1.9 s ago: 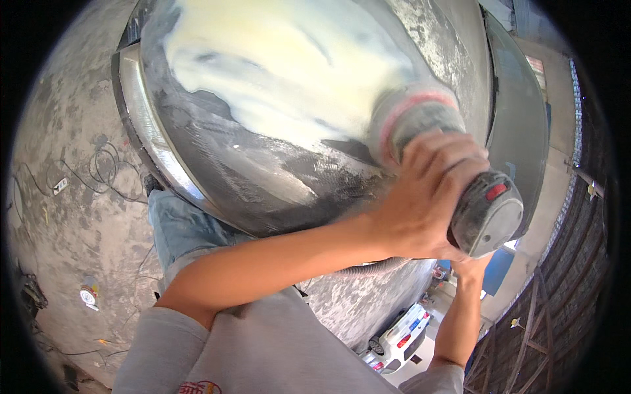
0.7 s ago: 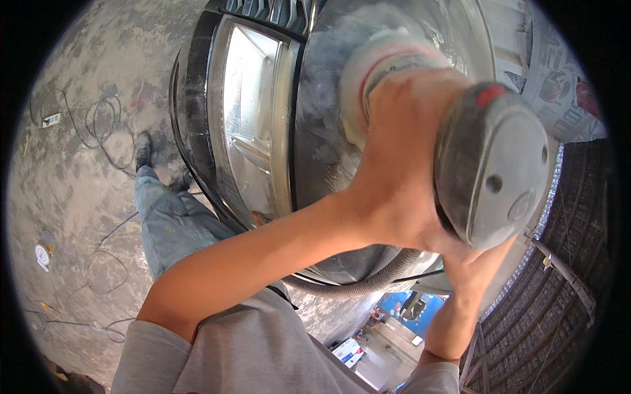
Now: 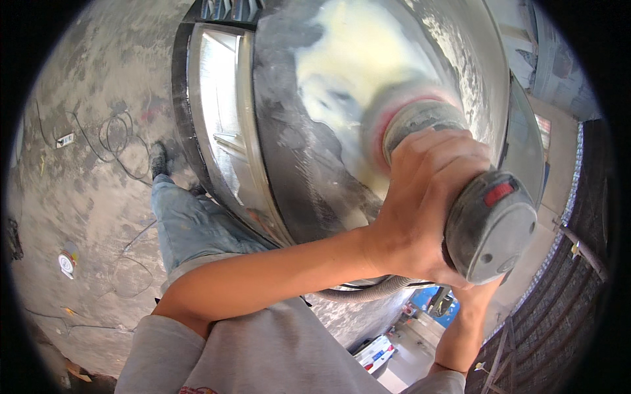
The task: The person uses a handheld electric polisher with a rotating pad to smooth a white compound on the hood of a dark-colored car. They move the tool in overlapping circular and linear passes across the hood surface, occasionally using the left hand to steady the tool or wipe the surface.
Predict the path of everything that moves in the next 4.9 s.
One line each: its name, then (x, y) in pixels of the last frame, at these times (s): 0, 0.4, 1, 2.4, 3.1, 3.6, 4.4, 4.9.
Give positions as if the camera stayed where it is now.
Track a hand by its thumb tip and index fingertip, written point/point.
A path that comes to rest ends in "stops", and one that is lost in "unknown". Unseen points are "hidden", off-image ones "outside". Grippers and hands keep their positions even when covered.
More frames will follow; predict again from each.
gray electric polisher with red pad: (456, 182) (460, 222) (436, 145) (451, 205) (419, 178) (448, 227) (461, 240) (453, 201)
left hand: (484, 261)/(487, 163) (478, 283)/(491, 218) (466, 270)/(454, 120) (462, 274)/(480, 193) (446, 255)/(440, 144) (457, 288)/(481, 218) (390, 216)/(418, 161) (334, 52)/outside
right hand: (431, 258)/(477, 206) (439, 268)/(472, 234) (419, 229)/(477, 185) (428, 257)/(468, 231) (422, 243)/(456, 199) (424, 269)/(460, 254) (451, 272)/(455, 265) (450, 251)/(456, 229)

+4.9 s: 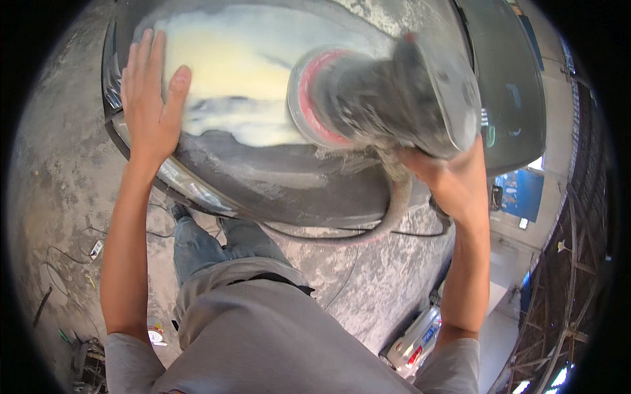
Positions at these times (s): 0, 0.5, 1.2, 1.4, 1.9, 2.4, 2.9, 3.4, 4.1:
gray electric polisher with red pad: (385, 98) (418, 115) (330, 90) (198, 90) (327, 98) (243, 129) (419, 136) (171, 90) (411, 121)
left hand: (186, 73)/(163, 33) (208, 86)/(162, 38) (186, 115)/(147, 51) (212, 193)/(136, 51) (398, 159)/(310, 23) (253, 197)/(236, 107) (459, 186)/(445, 101) (213, 167)/(179, 43) (437, 186)/(413, 93)
right hand: (411, 151)/(412, 123) (432, 164)/(435, 155) (353, 158)/(361, 123) (278, 174)/(299, 108) (356, 164)/(393, 112) (277, 208)/(310, 159) (420, 188)/(429, 168) (218, 187)/(240, 159) (387, 210)/(394, 182)

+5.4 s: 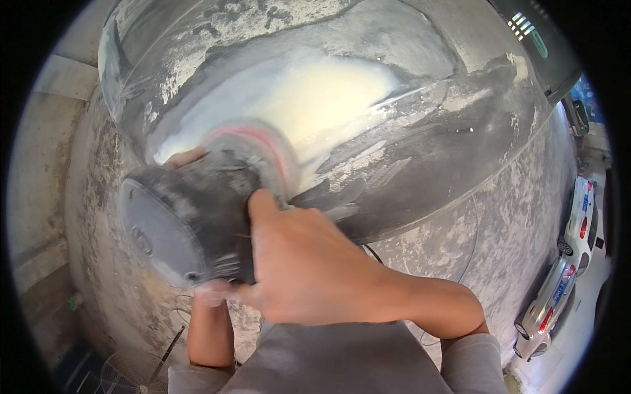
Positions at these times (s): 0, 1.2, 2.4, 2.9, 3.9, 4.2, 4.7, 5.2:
gray electric polisher with red pad: (207, 205) (421, 113) (459, 95) (206, 219) (190, 246) (219, 277) (251, 275) (256, 278)
left hand: (199, 300)/(170, 181) (453, 199)/(377, 73) (519, 156)/(447, 58) (220, 267)/(182, 185) (209, 287)/(174, 224) (240, 324)/(196, 265) (260, 318)/(215, 267) (259, 321)/(212, 266)
right hand: (231, 296)/(272, 220) (409, 229)/(419, 190) (460, 199)/(464, 182) (227, 299)/(229, 232) (225, 308)/(226, 254) (244, 331)/(246, 286) (272, 342)/(293, 298) (283, 343)/(305, 297)

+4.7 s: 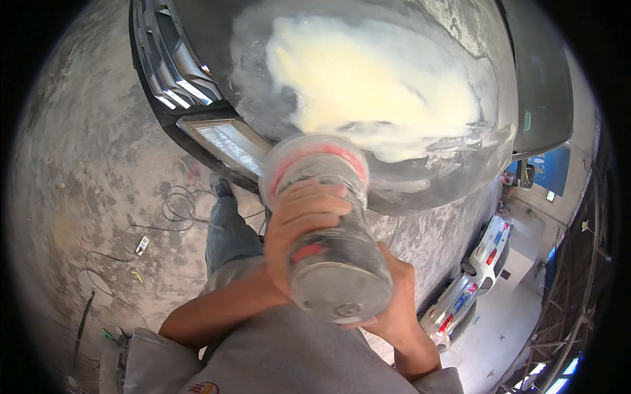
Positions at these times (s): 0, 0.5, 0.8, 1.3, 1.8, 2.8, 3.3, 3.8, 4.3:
gray electric polisher with red pad: (328, 231) (341, 235) (343, 235) (323, 240) (358, 232) (322, 240) (335, 236) (356, 237) (339, 236)
left hand: (363, 283)/(342, 215) (381, 283)/(361, 212) (382, 284)/(373, 217) (375, 281)/(354, 220) (374, 271)/(363, 212) (368, 271)/(327, 222) (377, 280)/(356, 213) (381, 284)/(353, 221) (378, 282)/(340, 220)
right hand: (328, 316)/(357, 261) (345, 313)/(369, 260) (345, 312)/(369, 260) (338, 329)/(369, 273) (341, 320)/(378, 261) (347, 330)/(377, 274) (347, 323)/(380, 265) (343, 318)/(382, 265) (342, 317)/(378, 263)

